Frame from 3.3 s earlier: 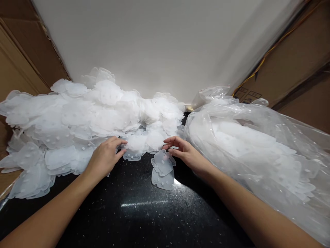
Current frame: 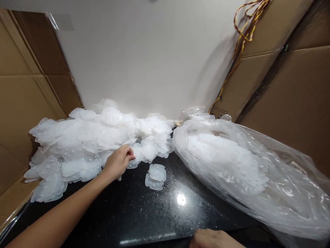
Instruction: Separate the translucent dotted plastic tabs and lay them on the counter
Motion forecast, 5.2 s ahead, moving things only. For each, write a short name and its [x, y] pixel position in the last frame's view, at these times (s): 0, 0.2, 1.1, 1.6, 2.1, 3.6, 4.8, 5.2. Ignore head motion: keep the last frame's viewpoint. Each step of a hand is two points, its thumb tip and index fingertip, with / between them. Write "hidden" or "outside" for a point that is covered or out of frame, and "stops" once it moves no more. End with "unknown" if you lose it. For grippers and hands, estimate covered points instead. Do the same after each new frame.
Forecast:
translucent dotted plastic tab: [157, 172] [157, 172] [157, 172] [157, 172] [157, 172] [153, 167] [150, 170] [151, 171]
translucent dotted plastic tab: [154, 183] [154, 183] [154, 183] [154, 183] [154, 183] [144, 178] [139, 181] [139, 181]
translucent dotted plastic tab: [119, 178] [85, 209] hidden hidden [115, 173] hidden hidden [114, 186]
left hand: [130, 156]/[130, 160] [112, 174]/[109, 178] [128, 154]/[130, 156] [129, 155]/[131, 156] [128, 153]/[129, 155] [143, 181]/[138, 184] [139, 168]/[140, 170] [135, 172]/[136, 170]

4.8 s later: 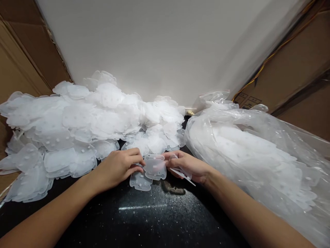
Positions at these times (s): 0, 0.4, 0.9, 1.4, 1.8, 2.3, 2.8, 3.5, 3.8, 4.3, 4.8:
translucent dotted plastic tab: [155, 167] [156, 169] [157, 170] [180, 168] hidden hidden hidden hidden hidden hidden hidden
translucent dotted plastic tab: [141, 180] [141, 178] [141, 180] [142, 180] [149, 170] [152, 173] [154, 174] [154, 175] hidden hidden hidden
translucent dotted plastic tab: hidden hidden hidden hidden hidden hidden [134, 156] [134, 161] [137, 167] [142, 167] [154, 183]
translucent dotted plastic tab: hidden [109, 187] [109, 188] [110, 188] [116, 187] [111, 177] [111, 178] [111, 176] [110, 179] [113, 181] [113, 175]
bunch of translucent plastic tabs: [183, 176] [183, 176] [182, 177] [184, 173] [184, 183] [184, 181] [184, 182] [184, 182] [182, 171] [182, 183] [182, 183]
left hand: [142, 166]/[143, 168] [136, 169]/[137, 167] [137, 173]/[135, 170] [135, 171]/[134, 169] [142, 169]/[142, 167] [130, 153]/[132, 146] [129, 155]/[131, 147] [130, 151]/[129, 153] [133, 157]/[134, 159] [142, 162]/[142, 161] [132, 153]/[133, 146]
right hand: [165, 167]/[156, 164] [166, 167]/[157, 162] [165, 166]/[160, 164] [164, 158]/[177, 161] [162, 171]/[153, 167] [162, 170]/[158, 162] [160, 169]/[158, 169] [161, 170]/[158, 170] [165, 153]/[162, 158] [161, 170]/[154, 161] [160, 168]/[160, 164]

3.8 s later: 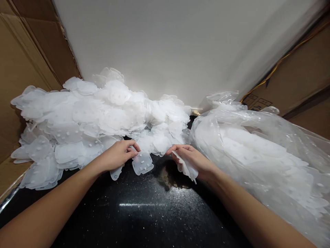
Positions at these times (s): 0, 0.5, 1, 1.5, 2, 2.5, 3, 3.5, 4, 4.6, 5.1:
translucent dotted plastic tab: [142, 163] [148, 163] [159, 179] [159, 180] [159, 182] [166, 176] hidden hidden hidden hidden hidden
translucent dotted plastic tab: hidden hidden hidden hidden [144, 148] [145, 152] [151, 170] [155, 173] hidden hidden hidden
translucent dotted plastic tab: hidden hidden hidden hidden hidden hidden hidden [140, 148] [156, 162] [160, 172] [164, 178]
translucent dotted plastic tab: [116, 172] [119, 174] [118, 169] [119, 171] [120, 170] [122, 168] [121, 177] [119, 169] [124, 184] [118, 184] [115, 167]
bunch of translucent plastic tabs: [187, 168] [188, 180] [187, 179] [190, 181] [189, 182] [186, 179] [191, 181] [190, 188] [192, 180] [192, 181] [190, 185]
left hand: [139, 152]/[140, 154] [148, 157]/[148, 157] [137, 149]/[138, 142] [141, 149]/[142, 138] [140, 147]/[136, 152] [141, 150]/[143, 142] [151, 162]/[151, 159] [138, 147]/[140, 147] [156, 174]/[147, 171] [149, 179]/[150, 174] [131, 146]/[133, 139]
right hand: [171, 150]/[167, 155] [167, 166]/[159, 157] [166, 164]/[165, 161] [170, 167]/[163, 162] [169, 169]/[163, 164] [164, 164]/[165, 166] [168, 164]/[165, 155] [166, 175]/[168, 174] [168, 160]/[164, 157] [169, 163]/[169, 164] [169, 171]/[167, 165]

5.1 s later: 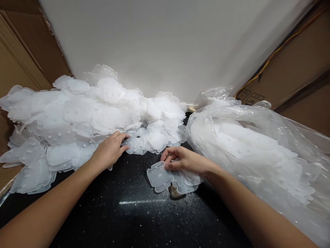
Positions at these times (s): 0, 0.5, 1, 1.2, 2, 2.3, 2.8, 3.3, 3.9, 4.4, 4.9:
translucent dotted plastic tab: [134, 145] [134, 146] [135, 147] [136, 147] [137, 146] [144, 158] [152, 170] [153, 171] [153, 171] [152, 173] hidden
translucent dotted plastic tab: hidden hidden hidden hidden hidden hidden hidden [137, 146] [139, 149] [137, 150] [143, 153]
translucent dotted plastic tab: [110, 167] [111, 166] [111, 171] [110, 171] [115, 171] [117, 178] [117, 166] [114, 169] [113, 171] [115, 171] [118, 170]
bunch of translucent plastic tabs: [186, 181] [186, 180] [186, 179] [186, 181] [183, 181] [183, 176] [179, 181] [185, 176] [183, 177] [178, 184] [180, 173]
left hand: [127, 145]/[129, 138] [127, 149]/[132, 139] [132, 151]/[130, 143] [131, 152]/[129, 145] [142, 150]/[140, 147] [147, 160]/[146, 152] [140, 145]/[138, 144] [134, 150]/[134, 141] [135, 151]/[133, 146] [134, 155]/[136, 143] [140, 147]/[143, 148]
right hand: [164, 169]/[163, 163] [165, 164]/[161, 164] [163, 164]/[159, 165] [162, 167]/[159, 164] [166, 167]/[167, 167] [161, 155]/[157, 161] [168, 168]/[156, 173] [168, 159]/[162, 155] [163, 160]/[165, 163] [156, 172]/[157, 162] [166, 157]/[162, 158]

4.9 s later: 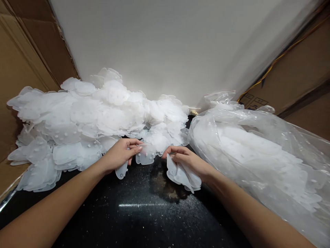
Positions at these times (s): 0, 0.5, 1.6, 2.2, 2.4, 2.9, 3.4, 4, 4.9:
translucent dotted plastic tab: [146, 154] [155, 182] [154, 186] hidden hidden hidden hidden hidden hidden
translucent dotted plastic tab: [122, 170] [119, 179] [124, 183] hidden hidden hidden hidden hidden hidden
bunch of translucent plastic tabs: [184, 175] [190, 185] [181, 196] [159, 183] [180, 181] [230, 135] hidden hidden hidden
left hand: [144, 148]/[146, 149] [145, 157]/[148, 160] [152, 160]/[153, 163] [149, 144]/[154, 141] [146, 147]/[154, 139] [137, 140]/[139, 139] [135, 146]/[139, 145] [132, 143]/[135, 138] [138, 146]/[142, 137]
right hand: [169, 159]/[165, 159] [169, 170]/[163, 165] [160, 179]/[158, 175] [138, 171]/[145, 166] [169, 159]/[172, 160] [218, 124]/[222, 119] unknown

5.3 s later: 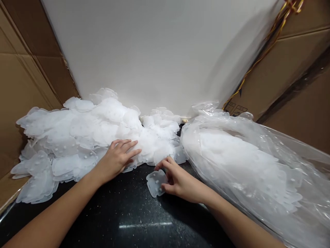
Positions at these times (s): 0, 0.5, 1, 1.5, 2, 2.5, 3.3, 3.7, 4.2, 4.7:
translucent dotted plastic tab: [157, 183] [156, 180] [161, 175] [161, 177] [162, 177] [163, 170] [171, 187] [180, 169] [181, 171] [186, 179]
translucent dotted plastic tab: hidden [128, 165] [138, 175] [139, 175] [139, 176] [141, 169] [143, 192] [132, 162] hidden hidden
translucent dotted plastic tab: hidden hidden hidden hidden hidden hidden hidden hidden [145, 155] [140, 171]
translucent dotted plastic tab: hidden hidden hidden hidden hidden hidden hidden [163, 160] [164, 161] [163, 176]
left hand: [133, 159]/[142, 152] [131, 160]/[132, 161] [144, 160]/[145, 164] [137, 149]/[148, 164] [136, 150]/[148, 165] [135, 149]/[149, 163] [143, 190]/[149, 176] [137, 157]/[139, 158] [141, 154]/[138, 157] [140, 161]/[135, 173]
right hand: [162, 183]/[156, 174] [164, 182]/[159, 173] [163, 158]/[159, 162] [162, 163]/[160, 163] [161, 174]/[161, 167] [165, 173]/[168, 172] [168, 191]/[168, 181] [175, 162]/[169, 157] [166, 163]/[170, 157] [168, 170]/[162, 165]

